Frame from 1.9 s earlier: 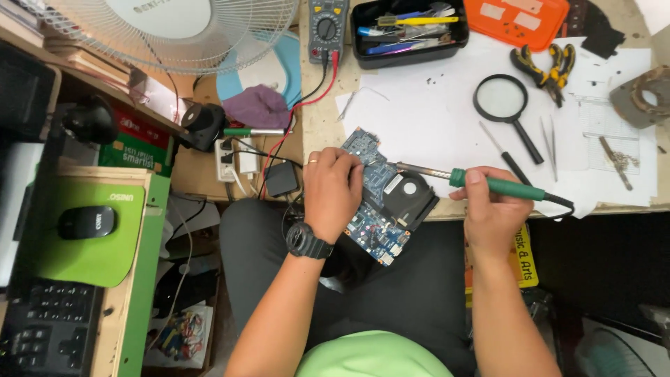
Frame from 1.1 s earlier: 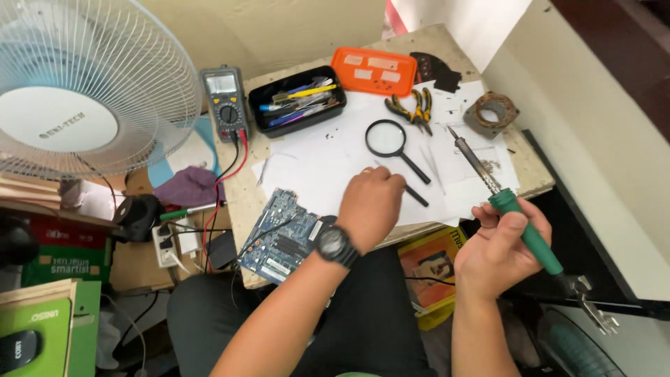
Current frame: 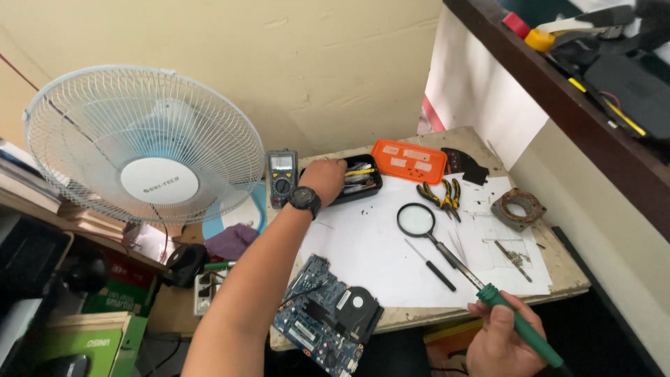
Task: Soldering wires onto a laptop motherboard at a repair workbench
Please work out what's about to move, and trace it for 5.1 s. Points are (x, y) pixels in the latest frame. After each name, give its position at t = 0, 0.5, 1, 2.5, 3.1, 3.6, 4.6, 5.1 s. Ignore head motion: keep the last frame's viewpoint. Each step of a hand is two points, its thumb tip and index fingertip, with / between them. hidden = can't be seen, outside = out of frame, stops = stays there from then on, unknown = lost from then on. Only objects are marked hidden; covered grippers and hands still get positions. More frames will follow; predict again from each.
green-handled soldering iron: (496, 301) (451, 303) (403, 288) (395, 294) (394, 291) (393, 292) (392, 299) (392, 300)
silver tweezers: hidden (301, 193) (269, 288) (303, 282) (301, 282) (303, 286) (307, 289) (306, 291)
left hand: (333, 176)/(338, 175) (290, 193)/(290, 195) (264, 288)/(268, 287) (312, 283)/(310, 283) (309, 283)/(308, 284) (311, 284)/(309, 284) (316, 287)/(312, 288) (315, 286)/(312, 288)
right hand: (505, 305)/(506, 295) (457, 305)/(459, 297) (406, 290)/(410, 284) (396, 293)/(398, 287) (396, 290)/(398, 286) (395, 292)/(398, 286) (392, 291)/(394, 293) (392, 293)/(394, 296)

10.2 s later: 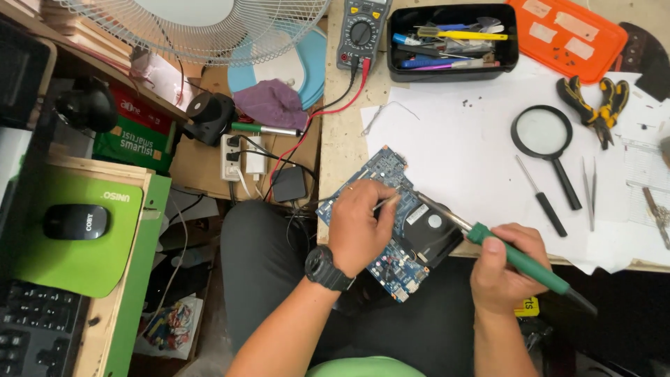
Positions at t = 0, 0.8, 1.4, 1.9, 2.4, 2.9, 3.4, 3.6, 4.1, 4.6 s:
green-handled soldering iron: (492, 242) (493, 238) (491, 236) (520, 241) outside outside outside outside outside hidden
silver tweezers: (385, 201) (385, 204) (385, 205) (384, 202) (370, 200) (374, 197) (372, 195) (373, 195) (364, 194) (270, 215)
left hand: (394, 199)/(392, 199) (390, 199)/(391, 200) (390, 200)/(390, 201) (393, 200)/(391, 202) (383, 199)/(381, 195) (391, 200)/(385, 193) (392, 198)/(384, 192) (389, 196)/(383, 192) (383, 193)/(375, 188) (268, 202)/(285, 220)
right hand: (494, 238)/(497, 232) (503, 240)/(505, 234) (500, 237)/(503, 232) (536, 239)/(533, 236) outside outside outside outside (509, 224)/(526, 207) (432, 270)/(455, 258)

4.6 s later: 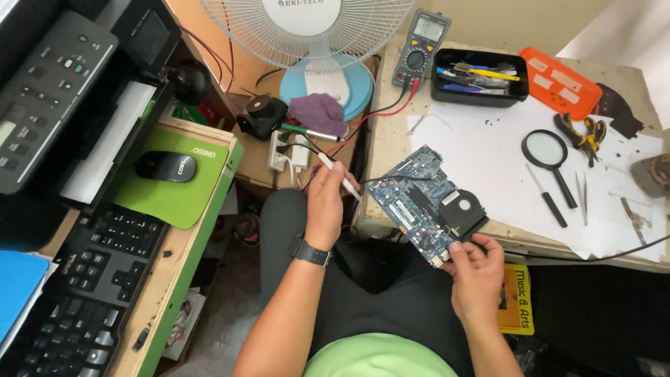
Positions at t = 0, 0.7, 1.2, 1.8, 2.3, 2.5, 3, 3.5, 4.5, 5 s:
blue laptop motherboard with fan: (427, 205) (448, 188) stops
silver tweezers: (339, 176) (363, 173) (431, 218) (465, 132) (470, 132) stops
white plug with cord: (278, 160) (278, 160) (278, 160) (278, 160) (278, 160) (290, 156) (285, 150) (326, 235) (256, 186) (259, 218)
left hand: (340, 164)/(351, 181) (372, 182)/(370, 194) (433, 216)/(433, 212) (285, 171)/(288, 168) (280, 165)/(271, 156) (277, 163)/(272, 156) (285, 165)/(277, 158) (269, 171)/(262, 164) (270, 199)/(267, 192) (254, 214)/(257, 215)
right hand: (458, 245)/(477, 238) (496, 209)/(511, 198) (428, 223)/(426, 209) (476, 137)/(474, 133) (301, 196)/(300, 188) (286, 160)/(286, 146) (285, 149)/(286, 145) (330, 246)/(326, 232) (292, 201)/(281, 193) (313, 176)/(317, 175)

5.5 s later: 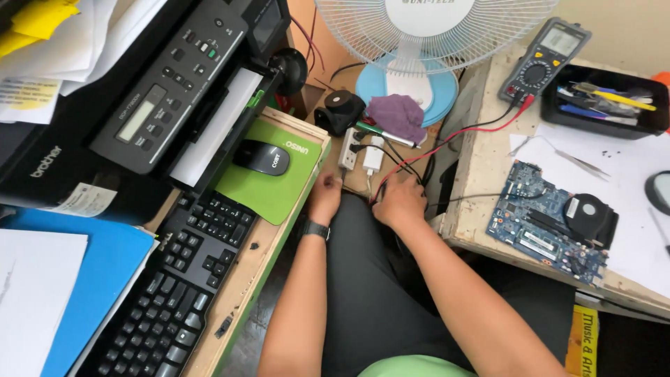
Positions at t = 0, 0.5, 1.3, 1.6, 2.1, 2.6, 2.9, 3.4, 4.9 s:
black power adapter: (396, 184) (372, 160) (361, 165) (370, 174) (375, 175) (368, 173) (380, 180) (381, 180) (354, 171)
white power strip: (350, 149) (350, 148) (347, 148) (349, 151) (354, 153) (376, 150) (382, 154) (370, 155) (345, 151)
left hand: (339, 179)/(332, 174) (341, 172)/(337, 165) (335, 174)/(339, 166) (338, 176)/(339, 163) (334, 165)/(330, 164) (371, 183)/(373, 192) (378, 184)/(378, 188) (379, 188)/(376, 190) (338, 170)/(340, 157)
right hand: (378, 207)/(394, 186) (371, 177)/(388, 140) (361, 186)/(372, 149) (370, 196)/(386, 164) (374, 195)/(391, 163) (371, 202)/(389, 161) (382, 212)/(400, 169) (387, 215)/(404, 181) (364, 188)/(366, 160)

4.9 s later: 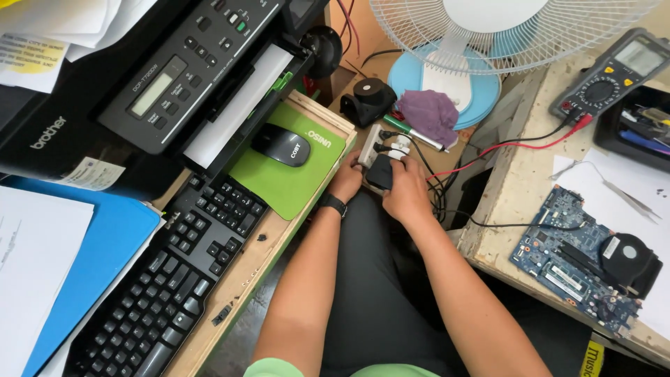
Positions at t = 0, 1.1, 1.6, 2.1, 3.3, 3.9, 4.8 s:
black wireless mouse: (282, 145) (282, 145) (282, 145) (282, 145) (284, 156) stops
left hand: (361, 165)/(365, 151) (358, 164)/(364, 150) (360, 160)/(362, 150) (362, 201)/(366, 193) (320, 274)/(324, 265) stops
right hand: (388, 191)/(394, 161) (389, 186)/(389, 158) (382, 184)/(385, 154) (292, 169)/(287, 154) (278, 178)/(264, 159) stops

